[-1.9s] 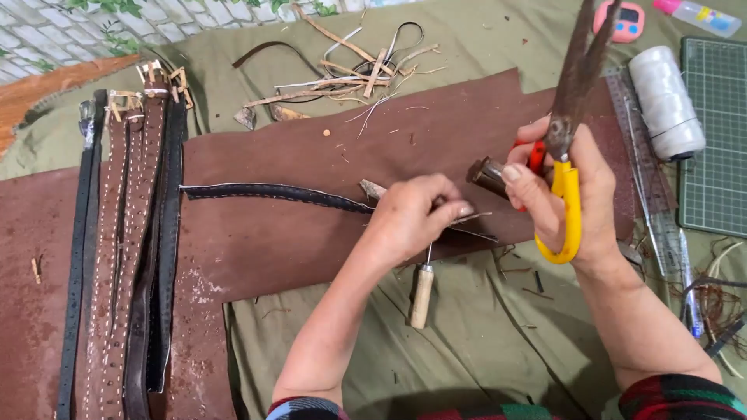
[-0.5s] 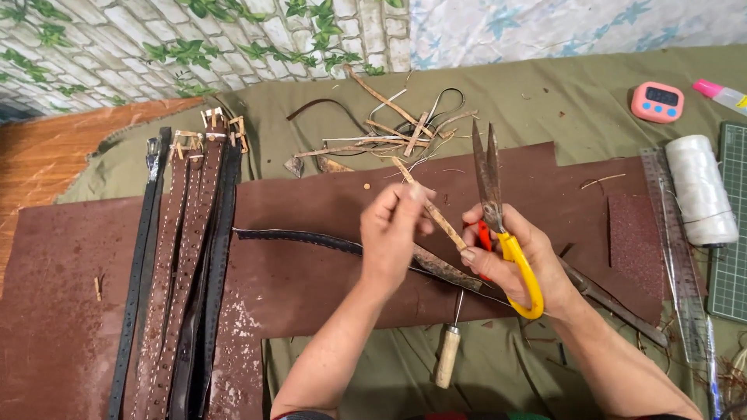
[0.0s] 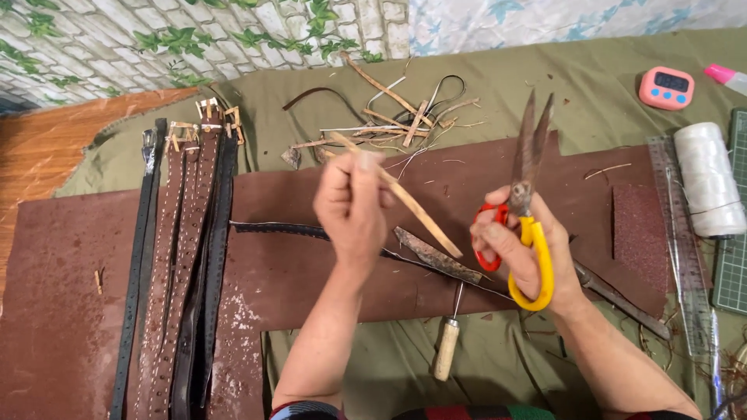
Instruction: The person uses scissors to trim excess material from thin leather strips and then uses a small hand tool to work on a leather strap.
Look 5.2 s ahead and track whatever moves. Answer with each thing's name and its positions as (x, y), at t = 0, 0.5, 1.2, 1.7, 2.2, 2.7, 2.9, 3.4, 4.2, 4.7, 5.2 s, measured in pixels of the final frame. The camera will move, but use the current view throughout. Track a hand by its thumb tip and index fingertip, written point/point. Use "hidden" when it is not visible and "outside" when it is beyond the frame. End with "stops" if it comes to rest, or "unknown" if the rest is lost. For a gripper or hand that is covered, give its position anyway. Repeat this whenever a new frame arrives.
scissors with yellow and red handles: (521, 201) (512, 214) (507, 215) (469, 235) (489, 231) (465, 242) (448, 248) (448, 250) (442, 253) stops
thin tan strip: (399, 194) (443, 203) (450, 203) (369, 180) (428, 202) (391, 186) (365, 180) (380, 184) (387, 190) stops
left hand: (361, 160)/(378, 158) (433, 179)/(436, 188) (463, 224)/(462, 213) (381, 193)/(382, 181) (439, 223)/(435, 207) (398, 201)/(399, 197) (378, 199)/(378, 193) (393, 207)/(393, 198) (392, 207)/(391, 201) stops
right hand: (486, 224)/(489, 199) (474, 251)/(479, 212) (469, 243)/(478, 209) (445, 273)/(460, 218) (458, 256)/(464, 221) (440, 279)/(454, 226) (426, 291)/(450, 232) (424, 283)/(447, 227) (419, 284)/(438, 235) (416, 288)/(438, 235) (416, 277)/(433, 238)

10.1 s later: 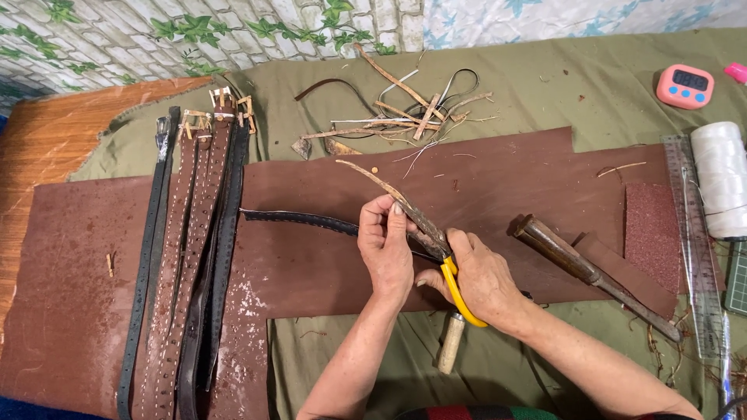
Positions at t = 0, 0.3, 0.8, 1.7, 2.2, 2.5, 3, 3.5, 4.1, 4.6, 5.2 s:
left hand: (395, 206)/(395, 203) (396, 206)/(395, 201) (396, 207)/(394, 202) (404, 209)/(402, 205) (402, 209)/(401, 205) (399, 205)/(401, 203) (406, 202)/(412, 207) (400, 204)/(406, 209) (398, 206)/(403, 209) (404, 208)/(410, 209) (404, 210)/(409, 210)

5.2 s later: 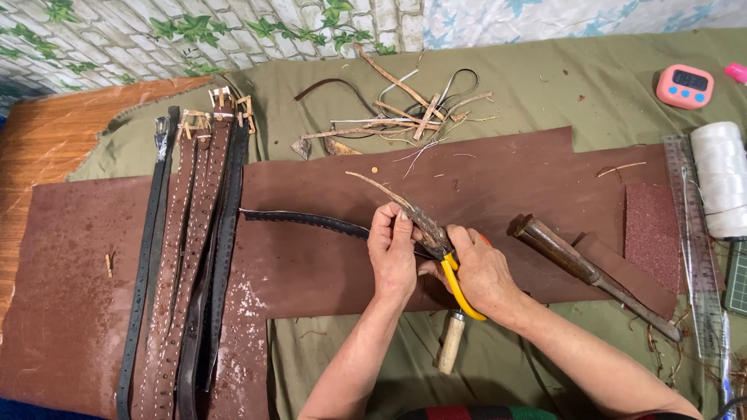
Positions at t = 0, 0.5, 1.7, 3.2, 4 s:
right hand: (431, 273)/(448, 239) (419, 275)/(440, 238) (442, 270)/(446, 239) (435, 262)/(442, 242) (417, 263)/(434, 235)

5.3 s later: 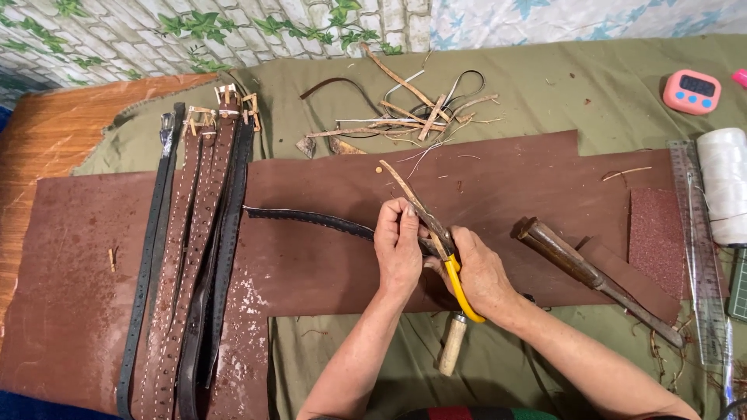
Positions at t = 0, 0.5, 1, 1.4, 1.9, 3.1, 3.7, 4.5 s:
scissors with yellow and red handles: (447, 246) (447, 245) (444, 245) (446, 246) (445, 247) (452, 244) (459, 233) (487, 220)
thin tan strip: (416, 204) (416, 205) (410, 205) (413, 207) (412, 207) (416, 212) (408, 206) (427, 217)
left hand: (410, 206)/(418, 211) (411, 205)/(419, 210) (401, 202)/(410, 203) (402, 204)/(412, 206) (402, 204)/(411, 207) (407, 207)/(413, 213) (395, 202)/(401, 208) (418, 217)/(421, 214)
right hand: (423, 264)/(441, 240) (444, 277)/(447, 246) (411, 266)/(433, 230) (420, 267)/(439, 237) (441, 274)/(443, 244) (420, 271)/(437, 227) (454, 278)/(453, 212) (459, 257)/(463, 222)

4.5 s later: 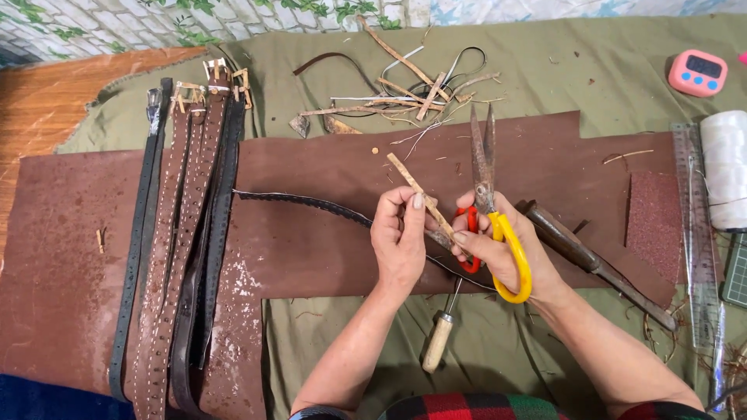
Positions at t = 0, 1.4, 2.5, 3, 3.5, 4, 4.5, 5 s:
scissors with yellow and red handles: (486, 202) (446, 230) (442, 230) (444, 232) (473, 210) (479, 215) (476, 247) (476, 303)
thin tan strip: (424, 198) (407, 200) (413, 202) (415, 206) (409, 203) (428, 199) (417, 223) (436, 285)
left hand: (415, 197)/(418, 195) (394, 189)/(395, 188) (406, 196)/(406, 197) (403, 194)/(405, 196) (394, 196)/(394, 192) (425, 201)/(429, 194) (422, 235)/(421, 231) (437, 293)/(438, 292)
right hand: (456, 240)/(461, 204) (421, 273)/(447, 212) (415, 263)/(442, 211) (425, 254)/(435, 217) (444, 242)/(448, 208) (454, 249)/(454, 215) (450, 278)/(461, 232) (449, 350)/(477, 285)

